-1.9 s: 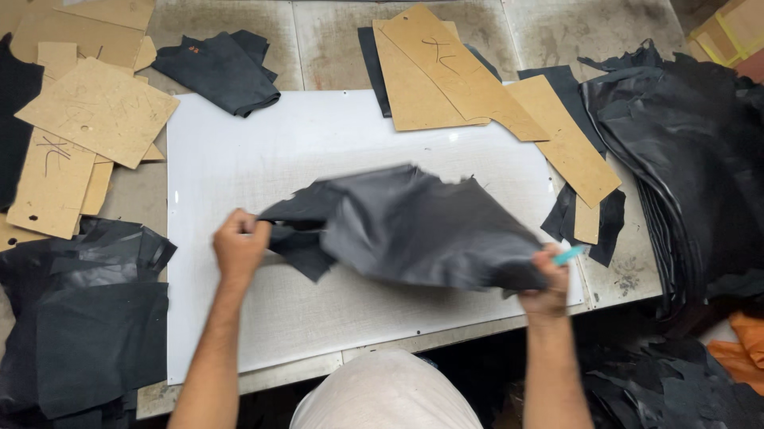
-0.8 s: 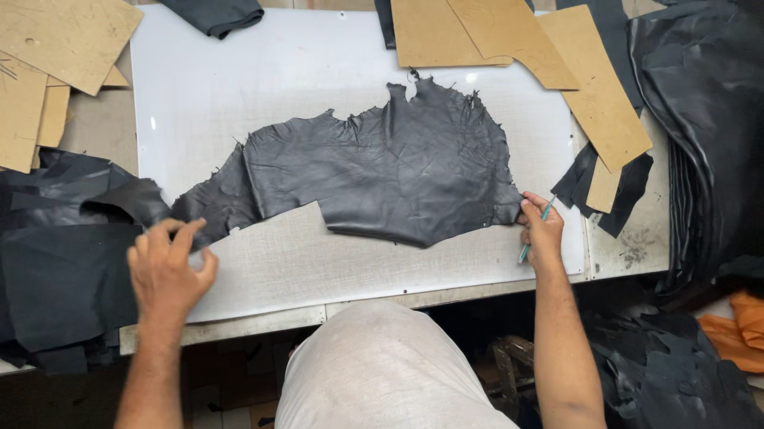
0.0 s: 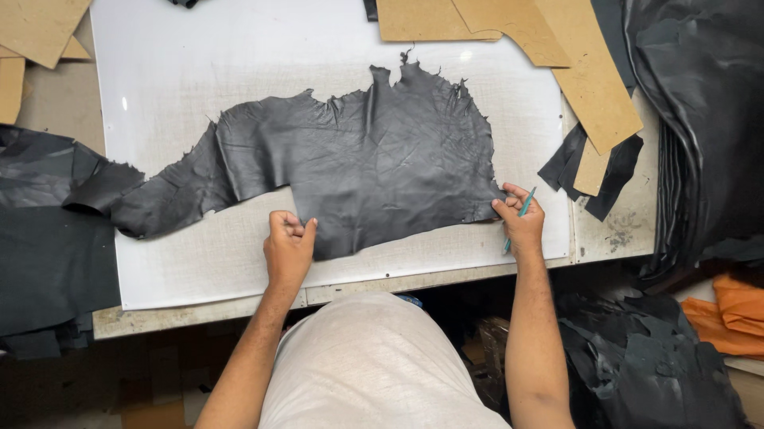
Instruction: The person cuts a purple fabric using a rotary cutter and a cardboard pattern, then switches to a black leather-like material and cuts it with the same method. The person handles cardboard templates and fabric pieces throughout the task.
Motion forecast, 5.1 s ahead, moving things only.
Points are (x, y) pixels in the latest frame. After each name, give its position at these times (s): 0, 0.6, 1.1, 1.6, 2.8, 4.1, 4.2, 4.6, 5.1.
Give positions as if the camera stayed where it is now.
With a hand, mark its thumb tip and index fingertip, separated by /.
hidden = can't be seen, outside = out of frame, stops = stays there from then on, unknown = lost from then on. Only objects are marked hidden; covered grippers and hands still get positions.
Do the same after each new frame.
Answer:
long ragged black leather hide: (346, 161) (350, 165) (357, 163) (357, 164) (340, 167) (330, 164) (327, 166) (318, 169) (318, 161)
teal cutting knife: (523, 212) (541, 210) (560, 209) (570, 212) (541, 228) (478, 189) stops
curved cardboard template marked XL: (511, 18) (511, 18) (511, 18) (511, 18) (511, 18) outside outside (40, 3) (59, 78)
left hand: (314, 218)/(297, 219) (423, 199)/(388, 154) (448, 230)/(454, 180) (448, 188)/(428, 142) (280, 209)/(230, 176) (184, 178)/(170, 179) (185, 179)/(172, 178) (182, 185)/(168, 183) (166, 180)/(152, 179)
right hand: (494, 201)/(504, 184) (496, 207)/(501, 209) (501, 209)/(499, 209) (509, 223)/(508, 219) (517, 215)/(515, 211) outside outside (67, 132)/(72, 141) (401, 195)/(431, 159)

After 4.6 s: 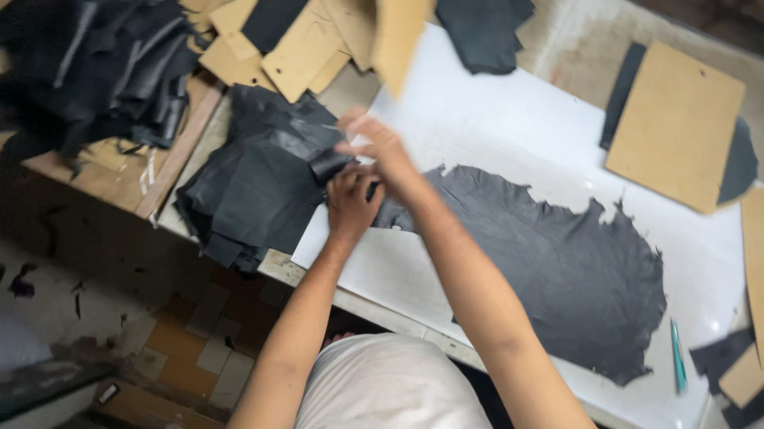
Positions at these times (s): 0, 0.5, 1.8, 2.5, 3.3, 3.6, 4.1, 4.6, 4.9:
long ragged black leather hide: (519, 244) (519, 236) (554, 241) stops
teal cutting knife: (678, 357) (678, 357) (739, 363) outside outside outside (763, 427) (713, 403) (709, 393)
curved cardboard template marked XL: (400, 36) (362, 85) stops
long tapered cardboard template: (754, 262) (754, 262) (754, 262) outside outside outside outside (431, 173) (596, 295)
left hand: (384, 190)/(376, 183) (375, 180)/(367, 174) (544, 323)/(561, 282) (557, 334)/(557, 286) (467, 309)/(469, 278) (457, 320)/(455, 303) (543, 372)/(550, 347) (409, 206)/(426, 184) (532, 275)/(523, 242)
right hand: (364, 123)/(353, 127) (543, 294)/(590, 280) (681, 340)/(689, 334) outside outside outside (747, 403)/(746, 388) (666, 374)/(669, 358) (663, 361)/(658, 339)

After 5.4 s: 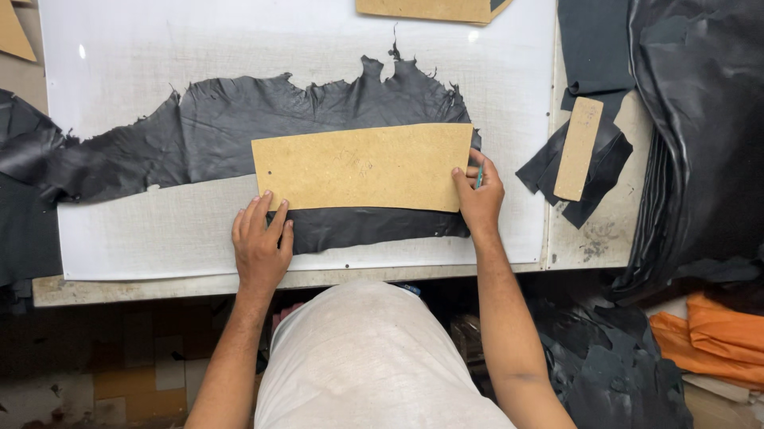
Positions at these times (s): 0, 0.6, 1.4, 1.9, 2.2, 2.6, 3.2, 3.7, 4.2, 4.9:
teal cutting knife: (480, 178) (489, 196) (484, 195) (485, 197) (480, 181) (311, 163) (270, 74) (276, 134) (500, 134) (468, 167)
left hand: (288, 225)/(284, 206) (287, 223)/(286, 212) (276, 215)/(274, 208) (275, 218)/(274, 211) (283, 219)/(280, 206) (331, 203)/(327, 189) (351, 206)/(336, 190) (351, 210)/(333, 193) (344, 213)/(326, 195) (440, 206)/(454, 138)
right hand: (458, 173)/(470, 155) (468, 191)/(473, 177) (465, 191)/(467, 182) (464, 191)/(467, 184) (468, 181)/(475, 169) (321, 169)/(302, 154) (293, 128)/(270, 143) (283, 139)/(265, 132) (515, 140)/(498, 128) (465, 174)/(469, 157)

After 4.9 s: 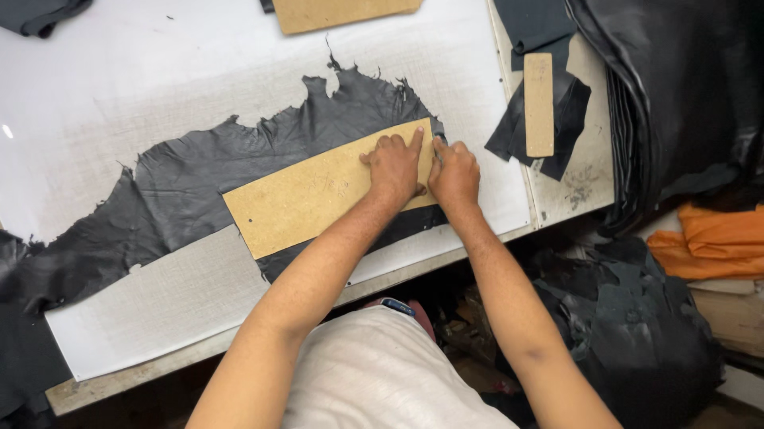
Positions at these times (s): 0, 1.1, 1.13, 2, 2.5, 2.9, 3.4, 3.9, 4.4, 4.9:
teal cutting knife: (438, 153) hidden hidden (446, 208) (463, 162) (443, 167) (534, 44) (441, 196) (434, 186) (433, 131)
long tapered cardboard template: (332, 188) (332, 188) (332, 188) (355, 186) outside outside stops
tapered black leather panel: hidden hidden hidden hidden (367, 175) (365, 203) (303, 192) (294, 188) (334, 204) (305, 190)
tapered black leather panel: (534, 20) (534, 20) (534, 20) (534, 20) (534, 20) (534, 20) outside (408, 209) (332, 176) (311, 175)
left hand: (422, 198)/(417, 128) (287, 207)/(315, 173) (285, 208)/(315, 174) (304, 231)/(266, 176) outside (298, 233)/(287, 186) (217, 213)/(199, 195) (375, 267)/(353, 209) (235, 212)/(215, 195) (232, 179)/(197, 159)
right hand: (437, 160)/(436, 143) (309, 252)/(283, 247) (325, 247)/(300, 241) (437, 207)/(430, 199) (439, 168)/(458, 152) (422, 185)/(425, 173) (518, 58)/(536, 31) (426, 203)/(423, 203) (411, 123)/(406, 126) (420, 137)/(426, 120)

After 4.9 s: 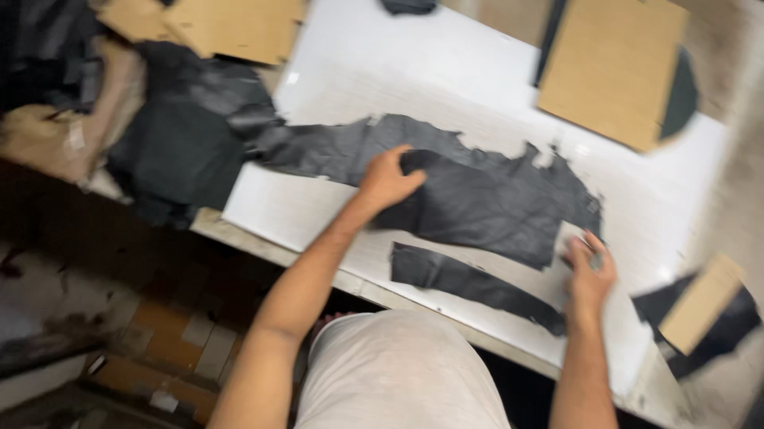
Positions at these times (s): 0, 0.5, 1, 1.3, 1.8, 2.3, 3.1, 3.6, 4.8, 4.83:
teal cutting knife: (587, 248) (678, 345) (608, 338) (546, 319) (477, 297) (474, 267) (499, 279) (463, 318) (681, 305) (671, 298)
small rectangular cardboard template: (701, 305) (686, 305) (564, 270) (489, 280) (422, 247) (423, 248) (421, 249) (421, 249) (699, 304) (697, 306)
tapered black leather panel: (468, 214) (190, 128) hidden hidden hidden hidden hidden hidden hidden hidden
tapered black leather panel: (472, 209) (189, 120) (196, 120) stops
narrow black leather strip: (475, 286) (475, 286) (473, 283) (430, 251) (472, 265) (472, 265) (472, 265) (472, 265) hidden hidden
left hand: (423, 170)/(409, 141) (131, 156)/(39, 124) (403, 261)/(389, 252) (381, 218)/(375, 198) (379, 249)/(388, 242) (398, 275)/(408, 255) (417, 284)/(426, 260) (432, 276)/(456, 267) (411, 250)/(410, 237) (409, 241)/(408, 228)
right hand: (573, 244)/(585, 235) (653, 316)/(678, 322) (600, 314)/(608, 308) (530, 301)/(536, 290) (458, 288)/(472, 275) (471, 273)/(474, 258) (500, 287)/(500, 273) (463, 317)/(467, 306) (647, 297)/(660, 300) (644, 292)/(663, 293)

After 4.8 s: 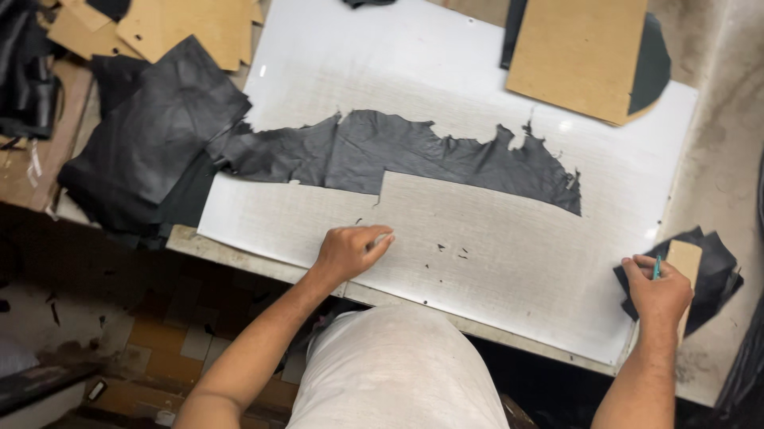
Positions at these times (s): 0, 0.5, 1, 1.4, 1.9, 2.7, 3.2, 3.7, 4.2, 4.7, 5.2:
long ragged black leather hide: (408, 149) (412, 171) (201, 118) outside hidden hidden hidden hidden hidden hidden hidden
teal cutting knife: (657, 268) (634, 263) stops
small rectangular cardboard template: (682, 274) (676, 291) stops
angular black leather scrap: hidden hidden hidden hidden hidden outside (469, 346) (441, 200) (446, 195) (492, 224) (444, 171)
left hand: (391, 237)/(390, 224) (408, 202)/(401, 190) (150, 114)/(136, 90) outside (369, 105)/(359, 67) (319, 277)/(338, 274) (429, 281)/(462, 246) (377, 188)/(372, 141) (371, 135)/(366, 129) (473, 165)/(476, 110) (326, 87)/(320, 58)
right hand: (630, 264)/(649, 263) (424, 193)/(436, 154) (363, 238)/(358, 221) (393, 242)/(396, 229) (403, 283)/(405, 274) outside (476, 388)/(475, 336) (521, 248)/(526, 231) (450, 284)/(444, 274) (495, 199)/(505, 174) (456, 272)/(455, 258)

